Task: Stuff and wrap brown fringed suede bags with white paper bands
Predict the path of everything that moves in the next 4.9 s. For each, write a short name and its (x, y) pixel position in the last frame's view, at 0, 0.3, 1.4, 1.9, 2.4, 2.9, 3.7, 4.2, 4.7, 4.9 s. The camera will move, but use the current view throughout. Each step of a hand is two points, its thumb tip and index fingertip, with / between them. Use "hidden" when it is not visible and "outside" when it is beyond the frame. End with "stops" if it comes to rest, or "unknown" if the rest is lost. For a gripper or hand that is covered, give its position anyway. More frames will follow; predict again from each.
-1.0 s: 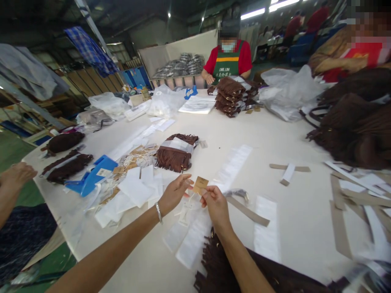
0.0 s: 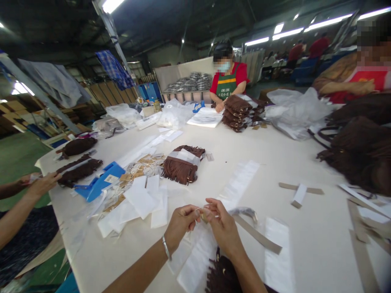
brown paper hang tag with string: (202, 215) (205, 216) (215, 216) (215, 221) (212, 230) (215, 216) (219, 216) (217, 215) (211, 214) (211, 215)
brown fringed suede bag: (235, 278) (235, 278) (235, 278) (235, 278) (235, 278) outside outside outside outside outside
left hand: (202, 210)/(203, 216) (204, 212)/(204, 217) (204, 292)/(215, 280) (216, 215)/(214, 227) (212, 231)/(204, 232) outside (214, 261)/(216, 262) (218, 242)/(212, 246) (215, 238)/(210, 246) (215, 238)/(210, 245)
right hand: (208, 210)/(207, 202) (208, 209)/(207, 209) (223, 213)/(220, 215) (219, 216)/(215, 219) (214, 225)/(210, 228) (220, 212)/(218, 213) (226, 246)/(225, 250) (234, 254)/(233, 259) (230, 256)/(228, 259) (229, 257)/(227, 261)

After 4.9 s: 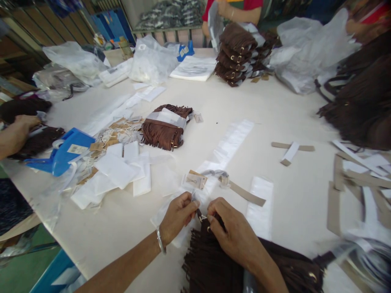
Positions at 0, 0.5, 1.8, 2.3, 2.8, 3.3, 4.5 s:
brown fringed suede bag: (243, 265) (243, 265) (241, 267) (235, 269) (232, 273) (234, 276) (229, 284)
left hand: (200, 202)/(196, 208) (200, 200)/(198, 205) (194, 216)/(193, 200) (192, 223)/(199, 208) (190, 221)/(197, 208) (189, 222)/(194, 224) (192, 217)/(192, 222)
right hand: (214, 218)/(212, 222) (211, 218)/(207, 221) (209, 215)/(203, 208) (205, 226)/(197, 215) (207, 223)/(198, 215) (207, 216)/(192, 205) (206, 220)/(196, 218)

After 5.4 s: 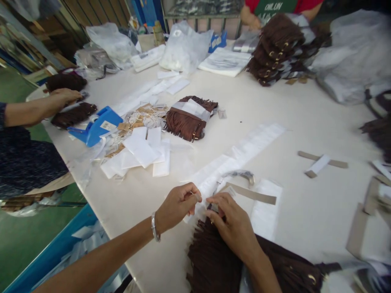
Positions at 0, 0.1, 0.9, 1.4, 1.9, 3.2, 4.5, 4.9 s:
brown paper hang tag with string: (213, 207) (212, 203) (219, 197) (223, 194) (223, 203) (181, 189) hidden hidden
brown fringed suede bag: (247, 265) (248, 264) (247, 257) (246, 256) (246, 258) (247, 259) (244, 257) (244, 257)
paper-wrapped bag strap: (235, 174) (235, 174) (235, 174) (235, 174) (235, 174) (235, 174) (228, 194) (225, 201)
left hand: (200, 196)/(201, 201) (203, 193)/(205, 197) (208, 205)/(207, 207) (204, 220)/(212, 222) (212, 212)/(211, 198) (174, 187)/(176, 190) (215, 188)/(222, 185) (217, 187)/(222, 185)
right hand: (212, 209)/(209, 203) (212, 208)/(209, 209) (216, 203)/(217, 210) (225, 201)/(218, 188) (223, 207)/(226, 196) (209, 213)/(209, 206) (238, 211)/(238, 192) (229, 221)/(233, 219)

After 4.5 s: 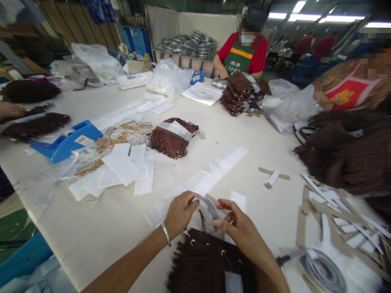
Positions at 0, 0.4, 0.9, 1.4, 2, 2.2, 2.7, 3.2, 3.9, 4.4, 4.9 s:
paper-wrapped bag strap: (208, 205) (206, 211) (212, 202) (217, 202) stops
left hand: (198, 203)/(203, 199) (199, 201)/(203, 199) (204, 197)/(208, 206) (211, 210)/(213, 214) (211, 209)/(212, 210) (211, 210)/(212, 211) (214, 212)/(218, 212) (212, 208)/(218, 210) (212, 211)/(217, 207) stops
right hand: (217, 221)/(217, 204) (210, 231)/(213, 229) (214, 210)/(215, 206) (222, 202)/(228, 201) (217, 207)/(221, 195) (220, 209)/(219, 197) (220, 207)/(220, 201) (219, 208)/(222, 203) (218, 207)/(220, 203) (219, 206)/(218, 205) (220, 206)/(219, 201)

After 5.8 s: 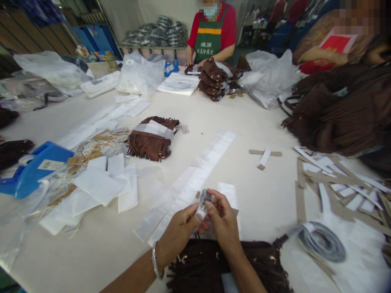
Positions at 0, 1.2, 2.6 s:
paper-wrapped bag strap: (203, 203) (193, 214) (191, 216)
left hand: (205, 212)/(211, 212) (192, 223)/(191, 210) (192, 222)/(194, 213)
right hand: (210, 203)/(209, 192) (200, 217)/(199, 209) (199, 221)/(194, 211)

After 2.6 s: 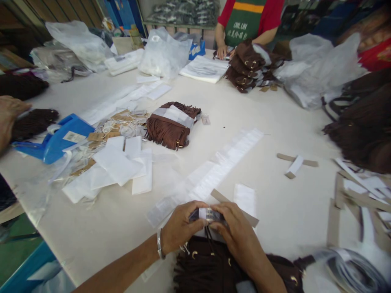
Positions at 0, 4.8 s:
brown fringed suede bag: (235, 269) outside
paper-wrapped bag strap: (206, 215) (228, 214)
left hand: (207, 222)/(210, 212) (237, 217)/(235, 213)
right hand: (215, 222)/(211, 210) (251, 220)/(251, 204)

